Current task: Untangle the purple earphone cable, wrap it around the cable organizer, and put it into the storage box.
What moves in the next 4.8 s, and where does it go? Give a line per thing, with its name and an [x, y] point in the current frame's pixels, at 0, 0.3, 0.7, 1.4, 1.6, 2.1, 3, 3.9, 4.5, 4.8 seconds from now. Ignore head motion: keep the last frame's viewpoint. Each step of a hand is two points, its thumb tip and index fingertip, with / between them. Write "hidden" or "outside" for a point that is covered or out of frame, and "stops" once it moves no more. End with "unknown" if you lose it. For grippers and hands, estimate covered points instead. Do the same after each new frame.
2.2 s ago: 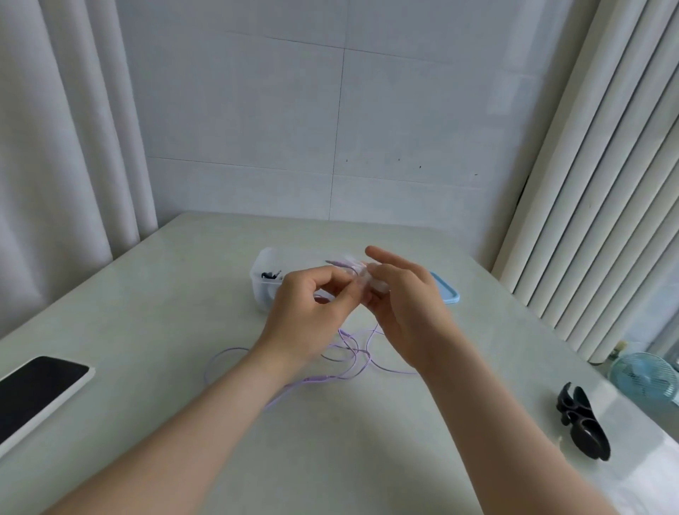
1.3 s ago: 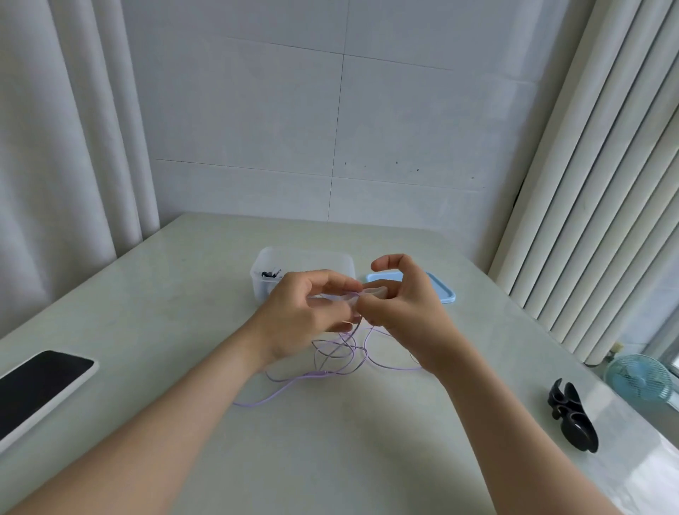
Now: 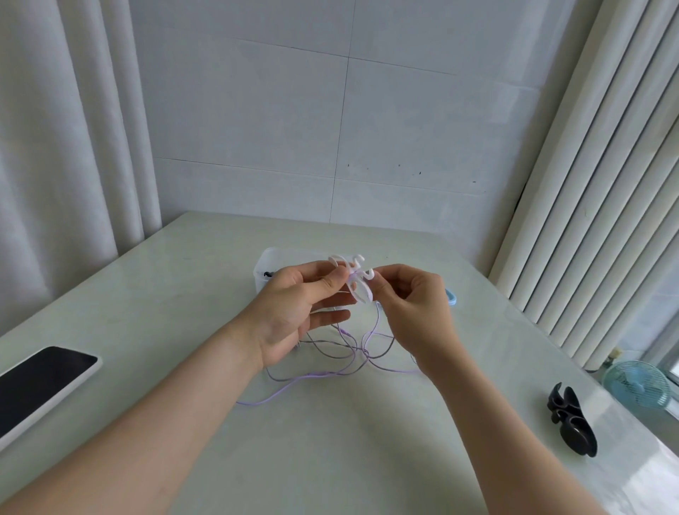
white cable organizer: [355, 277] [340, 272] [338, 273] [350, 278] [352, 278] [351, 279] [332, 266] [374, 318] [362, 273] [360, 274]
purple earphones: [373, 324] [365, 340] [366, 340] [371, 333] [373, 327] [373, 324] [337, 288] [381, 349] [380, 340] [378, 337]
left hand: [345, 270]/[357, 277] [329, 265]/[339, 278] [329, 267]/[341, 272] [344, 272]/[360, 279] [350, 273]/[368, 277] [341, 274]/[360, 285] [325, 253]/[329, 259] [363, 311]/[365, 306] [345, 275]/[351, 265] [342, 274]/[349, 266]
right hand: [371, 273]/[367, 284] [348, 294]/[348, 310] [361, 297]/[351, 297] [376, 275]/[355, 281] [358, 271]/[356, 287] [363, 269]/[357, 288] [339, 301]/[336, 311] [374, 265]/[378, 295] [379, 271]/[378, 275] [377, 261]/[366, 273]

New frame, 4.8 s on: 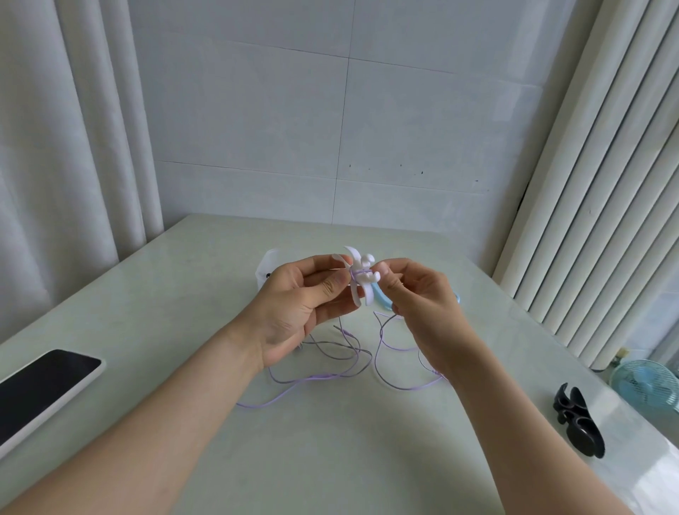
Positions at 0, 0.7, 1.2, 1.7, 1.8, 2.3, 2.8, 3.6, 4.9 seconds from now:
white cable organizer: [362, 275] [373, 286] [355, 282] [348, 307] [353, 324] [362, 290] [336, 279] [358, 294] [352, 308]
purple earphones: [381, 338] [386, 339] [379, 350] [373, 325] [374, 324] [360, 291] [336, 282] [354, 294] [351, 309]
left hand: [344, 275]/[351, 267] [355, 289]/[362, 283] [345, 281]/[341, 277] [339, 302]/[341, 295] [347, 319]/[351, 312] [347, 291]/[348, 287] [326, 275]/[327, 273] [344, 294]/[347, 286] [341, 306]/[341, 302]
right hand: [379, 261]/[368, 273] [370, 279]/[370, 281] [359, 300]/[368, 321] [371, 277]/[370, 297] [387, 259]/[386, 284] [374, 294]/[391, 321] [339, 324]/[338, 350] [372, 307]/[367, 326] [371, 294]/[370, 315]

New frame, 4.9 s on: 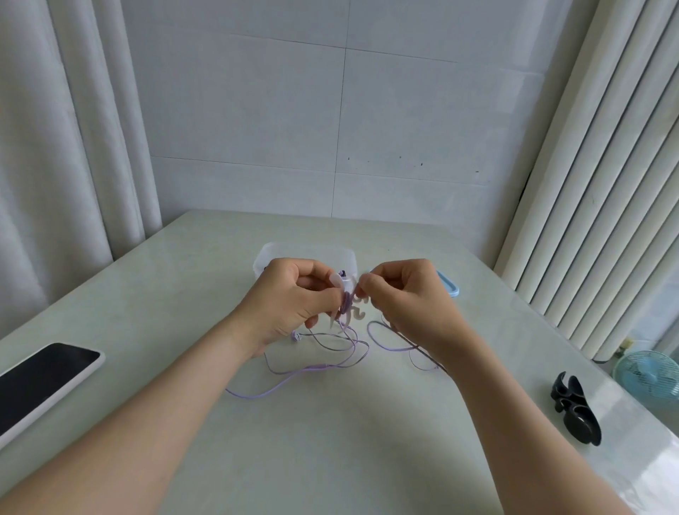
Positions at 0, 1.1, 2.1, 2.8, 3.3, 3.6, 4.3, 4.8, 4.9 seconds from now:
white cable organizer: [348, 299] [341, 299] [326, 278] [332, 274] [339, 310] [350, 290] [347, 317] [316, 261] [316, 268]
purple earphones: [347, 301] [341, 298] [325, 280] [329, 273] [339, 308] [345, 290] [345, 316] [314, 260] [314, 268]
left hand: [338, 297]/[338, 293] [335, 297]/[335, 285] [317, 280]/[315, 272] [327, 273]/[322, 266] [326, 312]/[333, 301] [338, 290]/[339, 285] [333, 318]/[343, 308] [309, 260]/[314, 261] [307, 265]/[314, 269]
right hand: [367, 285]/[366, 305] [362, 295]/[351, 309] [330, 307]/[331, 321] [345, 291]/[342, 321] [364, 249]/[360, 285] [363, 287]/[376, 315] [376, 278]/[369, 289] [332, 308]/[334, 343] [329, 318]/[330, 351]

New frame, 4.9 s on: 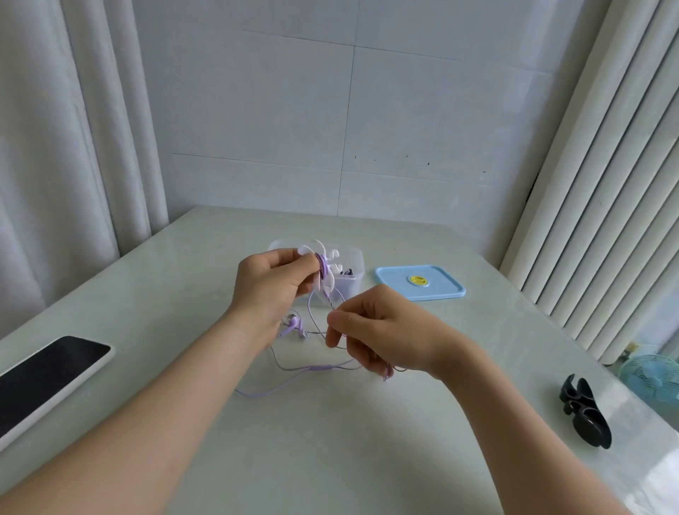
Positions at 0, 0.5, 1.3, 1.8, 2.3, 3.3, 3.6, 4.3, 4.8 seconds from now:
white cable organizer: [324, 265] [354, 310] [341, 264] [326, 271] [365, 317] [337, 269] [336, 276] [360, 321] [337, 261]
purple earphones: [323, 265] [352, 309] [335, 262] [324, 273] [360, 317] [334, 268] [335, 277] [353, 320] [333, 261]
left hand: [315, 262]/[323, 267] [344, 312]/[354, 303] [332, 262]/[334, 262] [315, 271]/[318, 268] [353, 315]/[360, 306] [331, 261]/[330, 258] [324, 271]/[322, 270] [348, 318]/[355, 313] [322, 258]/[331, 259]
right hand: [337, 316]/[338, 348] [387, 257]/[398, 283] [356, 278]/[357, 313] [343, 315]/[346, 343] [392, 256]/[397, 287] [342, 306]/[346, 340] [343, 303]/[344, 330] [353, 273]/[379, 314] [351, 290]/[337, 293]

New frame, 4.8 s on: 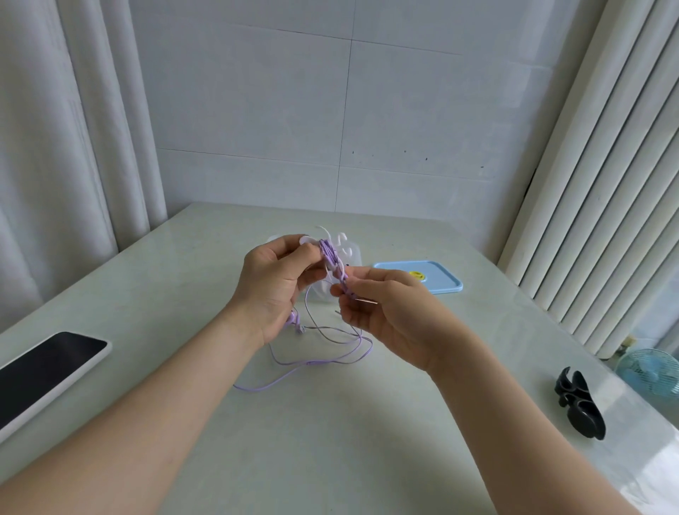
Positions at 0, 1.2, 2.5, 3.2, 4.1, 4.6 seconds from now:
white cable organizer: [334, 256] [373, 256] [329, 261] stops
purple earphones: [330, 256] [363, 255] hidden [319, 263] stops
black cable organizer: [580, 404] [580, 404] [580, 404] hidden [381, 306] [381, 316]
left hand: [319, 253]/[328, 253] [275, 263]/[291, 255] [318, 288]/[336, 286] [350, 336]/[389, 318] [374, 338]/[343, 320] [301, 309]/[335, 311]
right hand: [348, 285]/[334, 287] [361, 267]/[377, 249] [373, 288]/[362, 271] [505, 366]/[490, 341] [383, 315]/[368, 310] [366, 328]/[345, 323]

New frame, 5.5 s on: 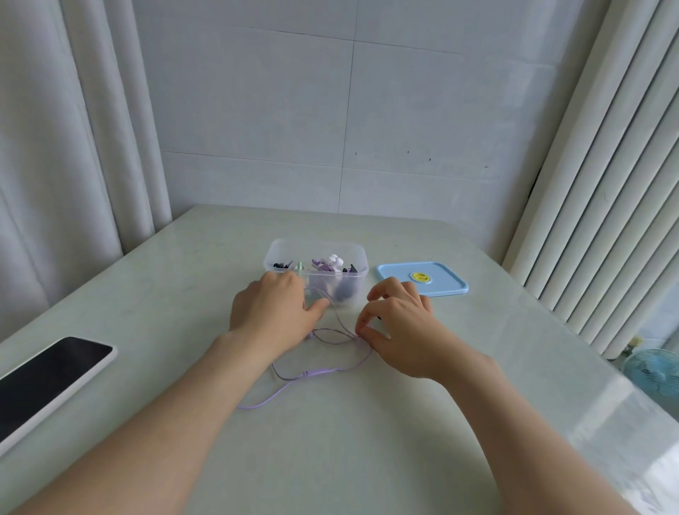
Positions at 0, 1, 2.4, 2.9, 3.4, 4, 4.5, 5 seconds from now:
purple earphones: [316, 372] [315, 377] [334, 379] [340, 378] [340, 382] [335, 380] [330, 378] [330, 382]
black cable organizer: hidden hidden [384, 311] [367, 304] [348, 298] [359, 285] [355, 279] [353, 278]
left hand: [319, 301]/[291, 316] [333, 269]/[340, 259] [350, 309]/[365, 305] [351, 284]/[352, 281] [340, 296]/[363, 299] [354, 291]/[382, 281] [353, 270]/[365, 274] [347, 270]/[363, 270]
right hand: [359, 325]/[352, 327] [368, 273]/[370, 233] [391, 298]/[405, 295] [353, 311]/[352, 302] [389, 270]/[369, 249] [372, 275]/[363, 270] [379, 277]/[372, 281] [374, 274]/[368, 285]

